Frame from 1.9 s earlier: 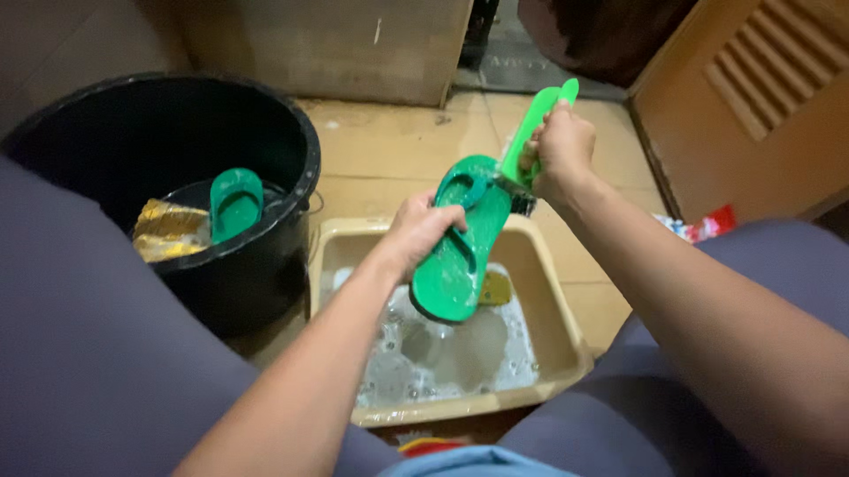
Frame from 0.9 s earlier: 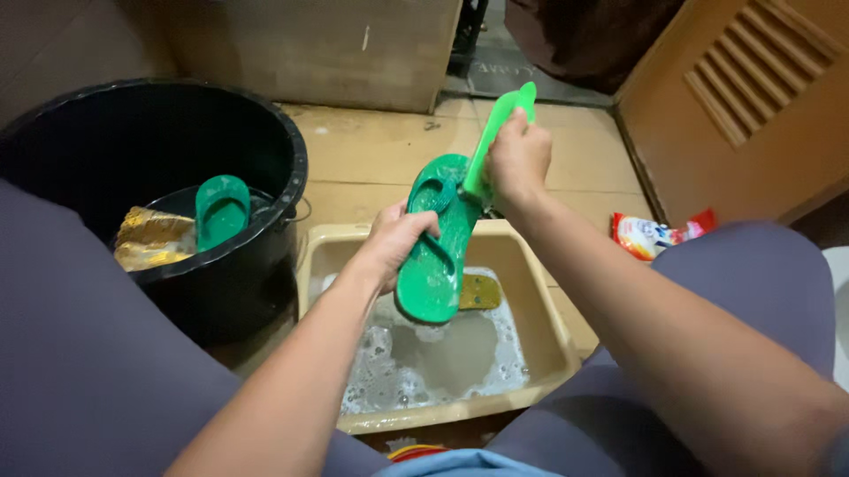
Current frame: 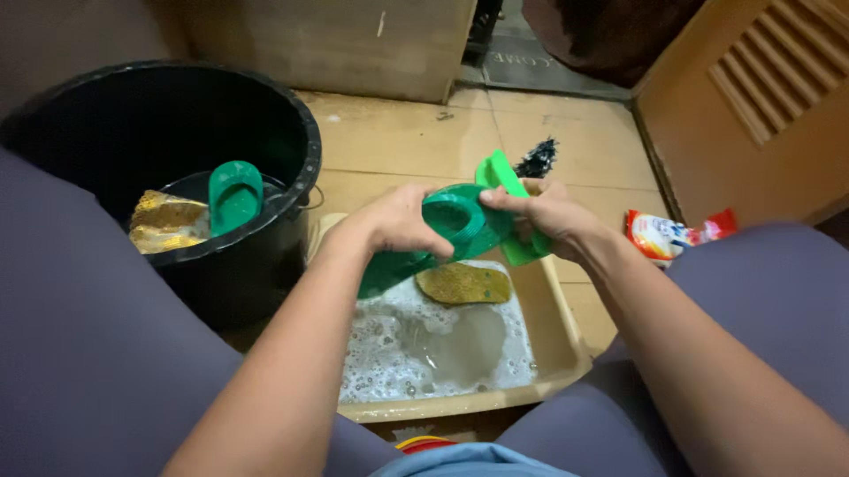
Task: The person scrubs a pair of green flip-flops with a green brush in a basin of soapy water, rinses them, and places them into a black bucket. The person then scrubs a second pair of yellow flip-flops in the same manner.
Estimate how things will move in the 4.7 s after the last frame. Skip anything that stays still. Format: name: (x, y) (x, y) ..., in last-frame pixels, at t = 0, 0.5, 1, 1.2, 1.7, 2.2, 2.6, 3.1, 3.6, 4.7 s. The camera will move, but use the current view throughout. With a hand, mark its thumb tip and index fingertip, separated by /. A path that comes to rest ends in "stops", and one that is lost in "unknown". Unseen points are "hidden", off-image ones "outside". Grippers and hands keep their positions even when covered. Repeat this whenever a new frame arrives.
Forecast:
green flip-flop with yellow sole: (444, 232) (422, 159) (419, 151) (433, 161) (435, 189) (451, 200) (430, 223) (372, 321) (373, 277) (422, 202)
green scrub brush: (511, 205) (470, 238) (482, 229) (449, 234) (457, 230) (476, 219) (512, 251) (458, 342) (409, 267) (403, 223)
left hand: (447, 253)/(453, 211) (455, 167)/(398, 177) (407, 165)/(398, 169) (427, 187)/(419, 186) (463, 217)/(456, 200) (456, 212)/(449, 203) (427, 232)/(407, 228) (381, 318)/(347, 310) (382, 272)/(397, 277) (415, 235)/(406, 249)
right hand: (492, 193)/(495, 198) (455, 209)/(456, 213) (492, 188)/(477, 204) (463, 199)/(473, 204) (478, 206)/(467, 216) (484, 200)/(474, 209) (493, 237)/(493, 240) (450, 334)/(449, 347) (399, 292)/(435, 275) (391, 250)/(413, 207)

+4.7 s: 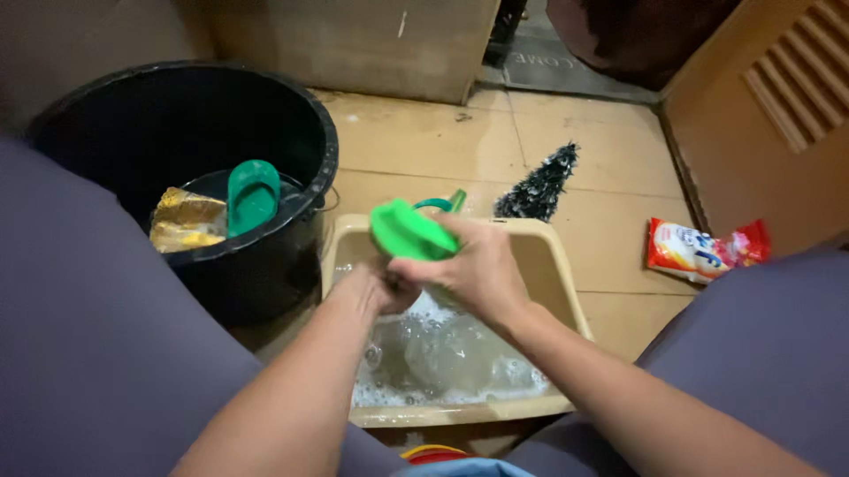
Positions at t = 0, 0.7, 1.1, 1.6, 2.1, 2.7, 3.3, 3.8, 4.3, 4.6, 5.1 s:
green flip-flop with yellow sole: (438, 212) (433, 247) (454, 253) (478, 250) (469, 246) (460, 225) (461, 195) (430, 141) (408, 193) (399, 187) (431, 239)
green scrub brush: (418, 236) (477, 196) (532, 242) (503, 198) (489, 196) (546, 178) (518, 109) (548, 195) (456, 195) (497, 192) (450, 167)
left hand: (429, 244)/(421, 258) (432, 239)/(425, 260) (439, 250)/(433, 282) (492, 266)/(474, 236) (478, 262)/(472, 241) (486, 215)/(487, 195) (448, 168)/(451, 146) (407, 108)/(415, 85) (383, 132)/(353, 150) (350, 138)/(374, 150) (406, 158)/(416, 161)
right hand: (405, 263)/(428, 219) (455, 221)/(479, 208) (532, 202)/(518, 223) (484, 208)/(499, 216) (471, 226)/(494, 183) (523, 176)/(545, 156) (500, 119)/(512, 121) (533, 191)/(541, 156) (425, 236)/(437, 190) (464, 213)/(484, 137) (433, 198)/(452, 127)

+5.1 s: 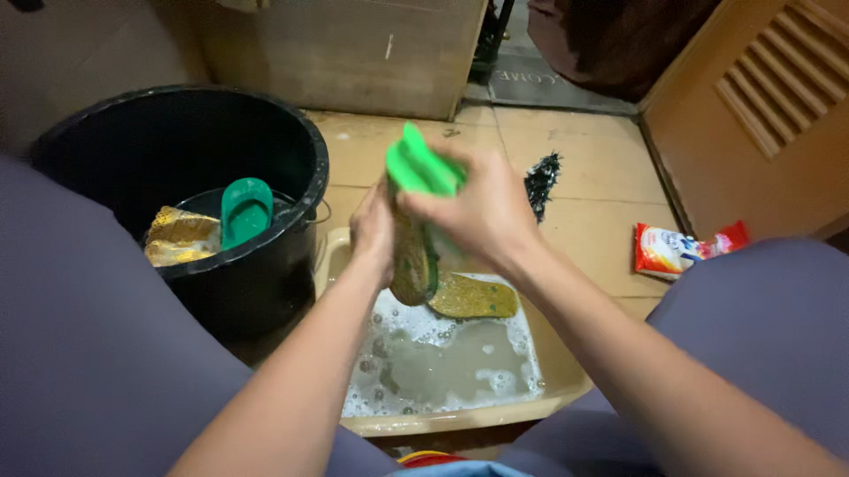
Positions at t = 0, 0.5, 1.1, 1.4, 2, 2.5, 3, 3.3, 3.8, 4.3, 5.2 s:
green flip-flop with yellow sole: (413, 245) (417, 232) (392, 224) (380, 221) (422, 214) (439, 219) (419, 228) (414, 230) (434, 223) (441, 220) (448, 214)
green scrub brush: (424, 172) (402, 148) (382, 176) (451, 215) (499, 174) (503, 161) (447, 190) (450, 171) (492, 265) (512, 232) (411, 222)
left hand: (385, 166)/(396, 170) (382, 151)/(422, 143) (370, 168)/(394, 171) (356, 208)/(394, 196) (423, 196)/(438, 201) (437, 211)/(453, 217) (433, 198)/(457, 204) (447, 202)/(460, 222) (442, 236)/(464, 246) (397, 172)/(466, 203) (399, 187)/(440, 209)
right hand: (409, 202)/(425, 135) (394, 185)/(410, 110) (386, 226)/(395, 127) (461, 256)/(456, 201) (469, 184)/(491, 154) (490, 160)/(501, 143) (432, 194)/(448, 176) (425, 204)/(446, 162) (511, 194)/(471, 220) (516, 183)/(515, 192) (413, 246)/(440, 211)

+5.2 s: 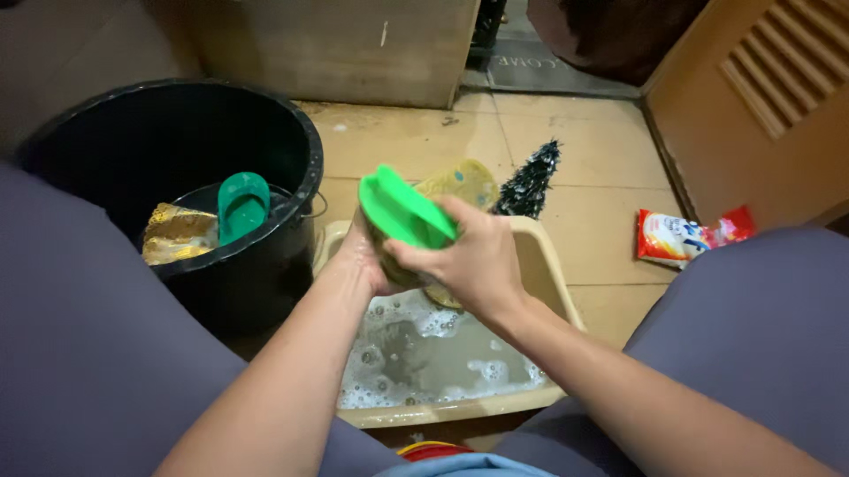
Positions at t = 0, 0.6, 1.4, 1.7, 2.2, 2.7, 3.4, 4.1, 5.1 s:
green flip-flop with yellow sole: (444, 205) (426, 207) (448, 243) (444, 245) (394, 186) (369, 185) (426, 189) (414, 178) (454, 226)
green scrub brush: (406, 215) (395, 202) (522, 196) (506, 271) (456, 259) (434, 226) (448, 170) (464, 255) (537, 172)
left hand: (393, 179)/(436, 200) (372, 184)/(425, 203) (441, 200)/(483, 228) (442, 264)/(451, 240) (326, 146)/(367, 154) (309, 158)/(391, 160) (379, 161)/(440, 173) (359, 138)/(429, 151) (452, 205)/(435, 201)
right hand: (408, 239)/(435, 203) (389, 225)/(417, 192) (504, 183)/(526, 193) (495, 214)/(499, 252) (466, 221)/(459, 236) (427, 258)/(448, 219) (430, 198)/(465, 166) (455, 288)/(470, 244) (508, 176)/(551, 152)

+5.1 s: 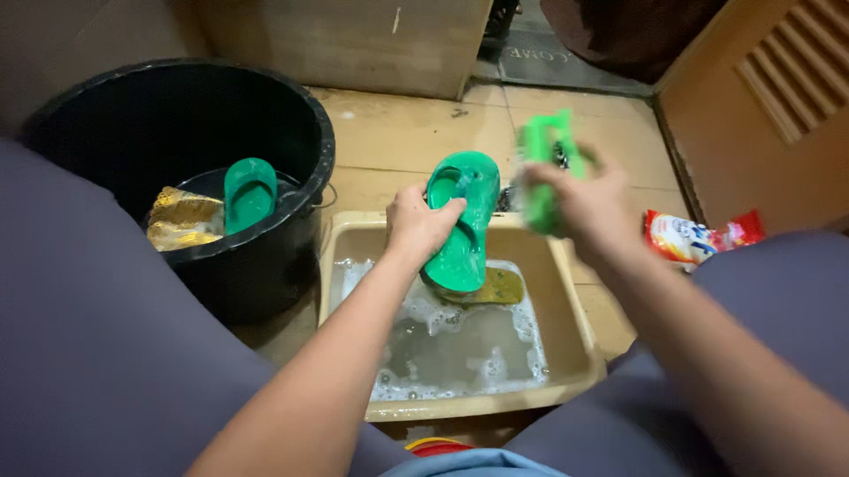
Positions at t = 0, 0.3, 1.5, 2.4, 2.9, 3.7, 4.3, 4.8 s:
green flip-flop with yellow sole: (460, 221) (480, 244) (416, 175) (451, 214) (449, 219) (442, 203) (503, 209) (379, 170)
green scrub brush: (549, 170) (537, 164) (453, 254) (490, 168) (491, 165) (484, 166) (574, 174) (453, 268)
left hand: (461, 199)/(442, 194) (481, 216)/(468, 202) (446, 175)/(398, 188) (444, 203)/(430, 185) (439, 205)/(433, 198) (432, 205)/(428, 192) (467, 232)/(441, 181) (286, 133)/(370, 131)
right hand: (521, 173)/(564, 150) (507, 165)/(545, 149) (451, 216)/(442, 239) (513, 146)/(496, 160) (508, 147)/(495, 166) (505, 166)/(490, 183) (536, 165)/(530, 180) (457, 220)/(452, 242)

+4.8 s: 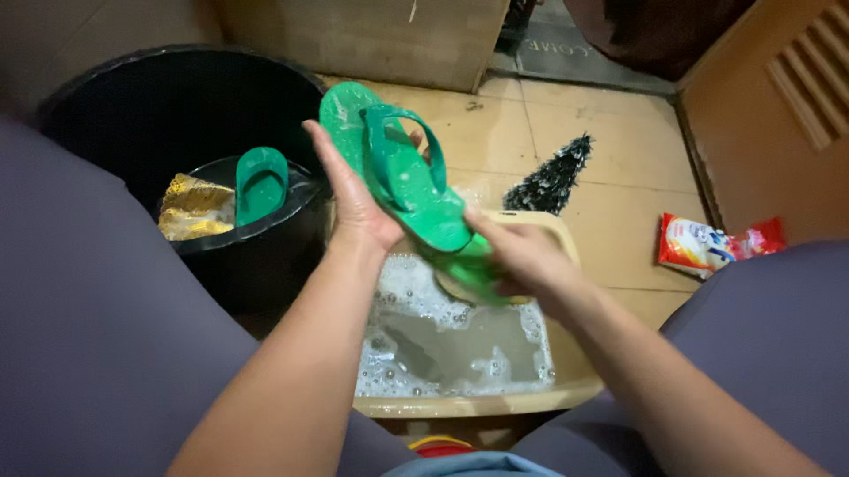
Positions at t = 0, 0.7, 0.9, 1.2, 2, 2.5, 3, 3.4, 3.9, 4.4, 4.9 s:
green flip-flop with yellow sole: (395, 166) (398, 173) (365, 111) (371, 139) (216, 187) stops
green scrub brush: (467, 268) (463, 249) (506, 281) (469, 310) (445, 326) (447, 332) (510, 312) (466, 270) (524, 242) (535, 210) (465, 181)
yellow-soled flip-flop: (471, 288) (471, 288) (471, 288) (471, 288) (471, 288) (446, 209) (418, 253) (419, 212) (478, 186) (468, 203) (449, 217)
left hand: (304, 125)/(388, 125) (336, 114)/(415, 139) (292, 47)/(368, 72) (341, 84)/(361, 95) (402, 256)/(393, 264) (426, 279)/(403, 277) (381, 329)/(366, 344) (390, 298)/(386, 299) (406, 198)/(460, 210) (424, 206)/(455, 197) (420, 197)/(452, 194)
right hand: (473, 219)/(466, 241) (451, 275)/(465, 247) (489, 285)/(506, 278) (466, 295)/(470, 299) (458, 336)/(466, 332) (443, 380)/(450, 375) (488, 335)/(490, 338) (462, 278)/(471, 292) (504, 216)/(495, 221) (498, 208)/(548, 199) (439, 216)/(473, 194)

